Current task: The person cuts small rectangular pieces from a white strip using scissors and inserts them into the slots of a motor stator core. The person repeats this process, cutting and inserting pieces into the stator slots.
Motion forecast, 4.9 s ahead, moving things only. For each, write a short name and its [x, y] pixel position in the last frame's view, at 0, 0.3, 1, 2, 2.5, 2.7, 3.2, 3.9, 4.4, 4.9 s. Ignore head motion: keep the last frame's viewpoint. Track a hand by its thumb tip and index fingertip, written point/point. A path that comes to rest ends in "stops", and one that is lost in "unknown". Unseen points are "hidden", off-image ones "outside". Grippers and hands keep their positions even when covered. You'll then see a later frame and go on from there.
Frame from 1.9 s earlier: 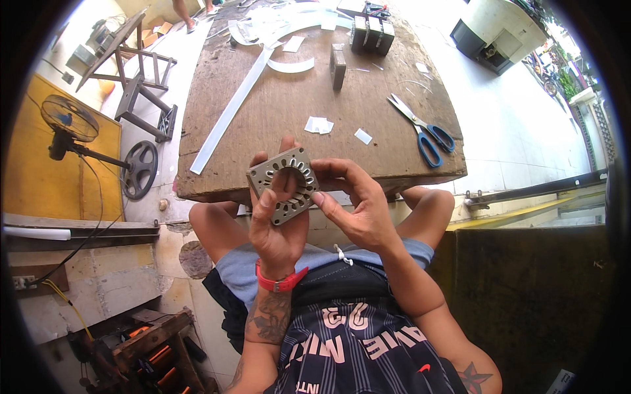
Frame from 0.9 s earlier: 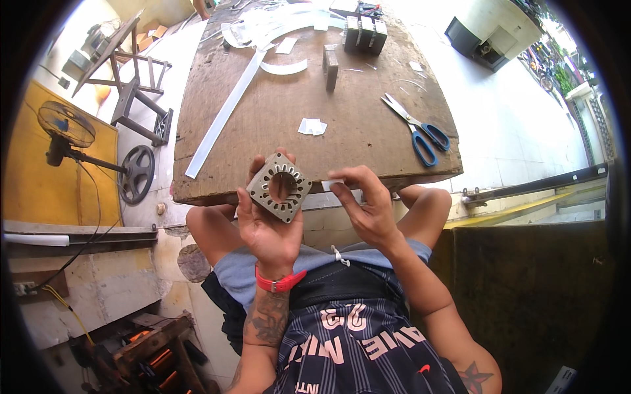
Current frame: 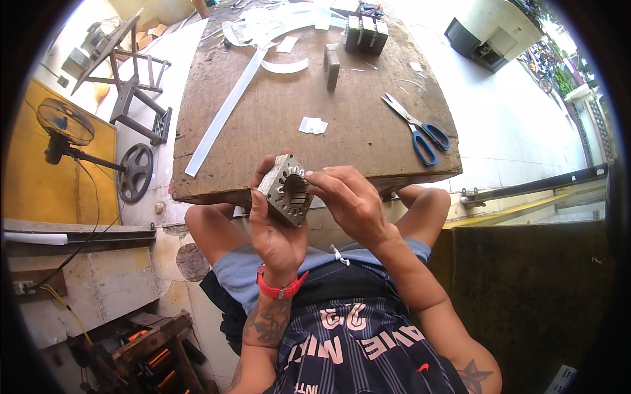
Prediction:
square metal stator core: [287, 190] [271, 188] [277, 185] [280, 188] [268, 183] [270, 180] [276, 183] [286, 191] [273, 187] [269, 185]
small white piece: hidden hidden [319, 181] [297, 180] hidden hidden hidden hidden hidden hidden
small white piece: hidden hidden [310, 125] [310, 125] [310, 125] [312, 126] [332, 174] [302, 176] hidden hidden
small white piece: [321, 127] [321, 127] [321, 127] [321, 127] [321, 127] [321, 127] [321, 127] [321, 127] [321, 127] [335, 177]
left hand: [244, 194]/[267, 157] [225, 193]/[253, 158] [237, 193]/[257, 152] [249, 202]/[257, 153] [222, 191]/[254, 154] [225, 187]/[254, 154] [246, 187]/[254, 153] [268, 195]/[262, 157] [234, 187]/[260, 153] [230, 183]/[256, 152]
right hand: [317, 196]/[311, 175] [305, 203]/[307, 170] [325, 190]/[323, 172] [315, 198]/[303, 181] [317, 144]/[317, 131] [314, 143]/[317, 128] [332, 181]/[332, 167] [322, 190]/[310, 176] [319, 157]/[324, 133] [339, 183]/[338, 170]

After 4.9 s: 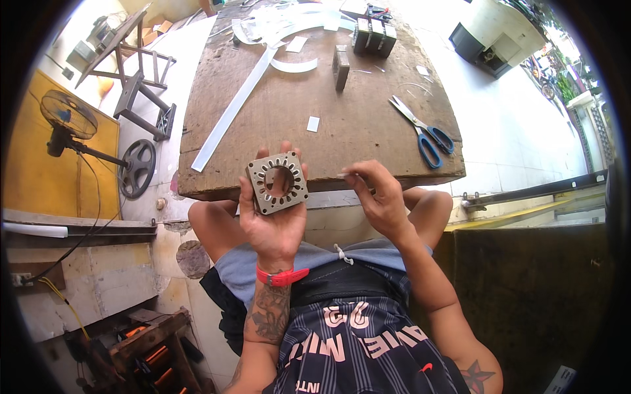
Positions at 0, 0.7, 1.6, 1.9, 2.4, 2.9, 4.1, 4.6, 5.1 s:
square metal stator core: [277, 182] [288, 189] [289, 192] [277, 189] [268, 183] [286, 188] [294, 130] [293, 99] [293, 99]
long white strip: [233, 107] [233, 107] [233, 107] [233, 107] [233, 107] [233, 107] [233, 107] [233, 107] [204, 166]
small white piece: [344, 175] [323, 184] [314, 187] hidden hidden hidden hidden hidden hidden
small white piece: [314, 124] [314, 124] [314, 124] [314, 124] [320, 184] [324, 178] hidden hidden hidden
left hand: [238, 179]/[265, 149] [254, 187]/[272, 155] [255, 194]/[269, 156] [233, 190]/[258, 156] [223, 185]/[251, 150] [249, 190]/[267, 156] [307, 145]/[291, 111] [257, 112]/[233, 81] [223, 151]/[229, 144]
right hand: [346, 182]/[345, 170] [330, 192]/[325, 173] [313, 205]/[315, 177] [323, 162]/[324, 150] [324, 188]/[324, 175] [324, 186]/[320, 169] [361, 169]/[368, 146] [431, 152]/[437, 135] [423, 148]/[432, 125]

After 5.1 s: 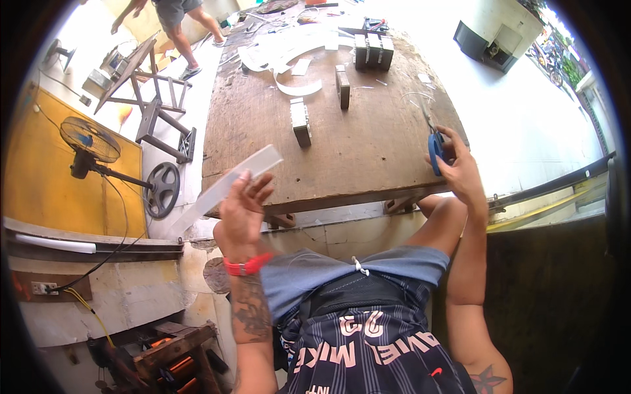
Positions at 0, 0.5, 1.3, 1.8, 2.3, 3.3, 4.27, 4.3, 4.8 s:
blue-handled scissors: [433, 139] [370, 134] [411, 133] [379, 162] [363, 174] [343, 213] stops
long white strip: [225, 189] [333, 204] [312, 195] [289, 203] [278, 219] [249, 200] [244, 210] [244, 211] [250, 201]
left hand: [241, 175]/[246, 168] [368, 262]/[370, 254] [311, 180]/[309, 169] [292, 203]/[298, 195] [314, 202]/[310, 182] [307, 172]/[300, 159] [307, 179]/[299, 166] stops
right hand: [430, 156]/[437, 132] [342, 153]/[348, 132] [395, 133]/[398, 128] [360, 180]/[363, 158] [341, 189]/[342, 173] [329, 233]/[336, 218] stops

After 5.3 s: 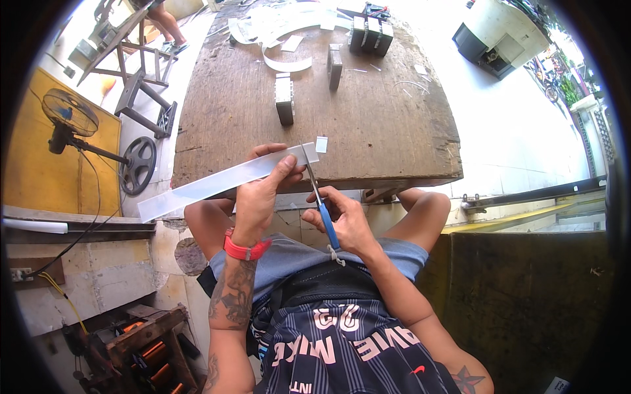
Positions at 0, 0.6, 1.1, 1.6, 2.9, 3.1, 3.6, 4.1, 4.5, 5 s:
blue-handled scissors: [319, 200] [316, 203] [316, 202] [318, 201] [323, 203] [325, 203] [323, 204] [317, 201] [316, 201] [392, 164]
long white strip: [227, 180] [224, 178] [227, 178] [220, 177] [222, 177] [223, 176] [231, 174] [238, 175] [238, 175] [250, 132]
left hand: [286, 158]/[279, 145] [278, 154]/[270, 142] [282, 156]/[274, 144] [271, 152]/[266, 142] [269, 152]/[264, 144] [267, 152]/[261, 143] [274, 153]/[266, 143] [279, 156]/[274, 145] [281, 158]/[275, 148] [255, 163]/[234, 148]
right hand: [301, 216]/[310, 206] [301, 221]/[311, 206] [300, 218]/[309, 206] [302, 220]/[311, 206] [307, 220]/[316, 206] [308, 221]/[316, 207] [306, 220]/[314, 205] [301, 219]/[309, 208] [300, 217]/[308, 207] [387, 178]/[397, 155]

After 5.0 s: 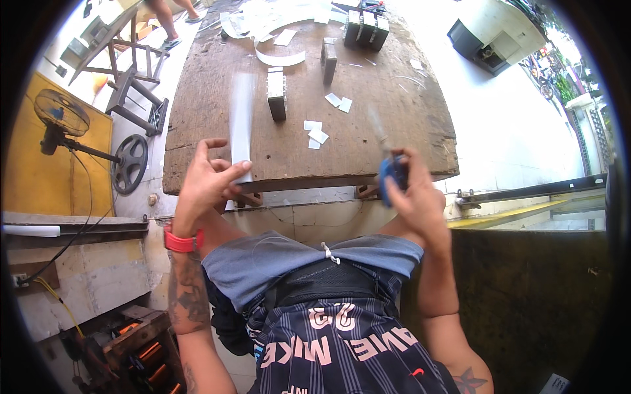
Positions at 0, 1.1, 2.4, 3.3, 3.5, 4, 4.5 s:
square metal stator core: [277, 95] [267, 150] [271, 174] [274, 188] [274, 187] [270, 189] [263, 186]
blue-handled scissors: [387, 161] [416, 134] stops
long white strip: [242, 128] [257, 97] stops
small white piece: [314, 143] [329, 157] hidden hidden hidden hidden hidden
small white piece: [318, 136] [318, 136] [318, 136] [307, 184] [300, 193] [300, 188] [291, 183]
left hand: [247, 160]/[225, 145] [229, 149]/[262, 122] [231, 169]/[264, 143] [251, 197]/[253, 151] [258, 204]/[253, 151] [257, 206]/[247, 156] [241, 198]/[238, 157]
right hand: [382, 175]/[392, 151] [330, 170]/[331, 146] [322, 155]/[326, 138] [309, 192]/[310, 176] [306, 199]/[307, 185] [303, 198]/[307, 178] [306, 196]/[310, 174]

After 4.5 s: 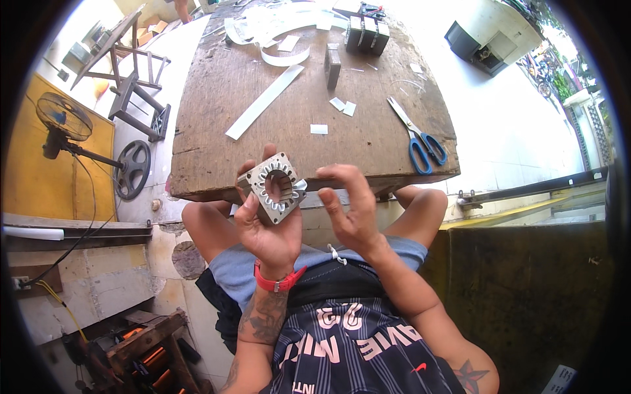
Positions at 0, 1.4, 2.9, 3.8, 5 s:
square metal stator core: [273, 187] [282, 191] [273, 180] [288, 185] [269, 188]
small white piece: [318, 129] [317, 186] hidden hidden hidden
small white piece: [349, 108] [349, 108] [349, 108] [349, 108] [303, 190]
small white piece: [337, 103] [337, 103] [318, 155] [311, 180] hidden
left hand: [251, 199]/[247, 160] [248, 180]/[271, 152] [234, 173]/[257, 147] [253, 173]/[274, 148] [246, 205]/[244, 152]
right hand: [314, 197]/[317, 176] [318, 191]/[319, 177] [319, 156]/[316, 141] [313, 192]/[308, 172] [303, 201]/[305, 182]

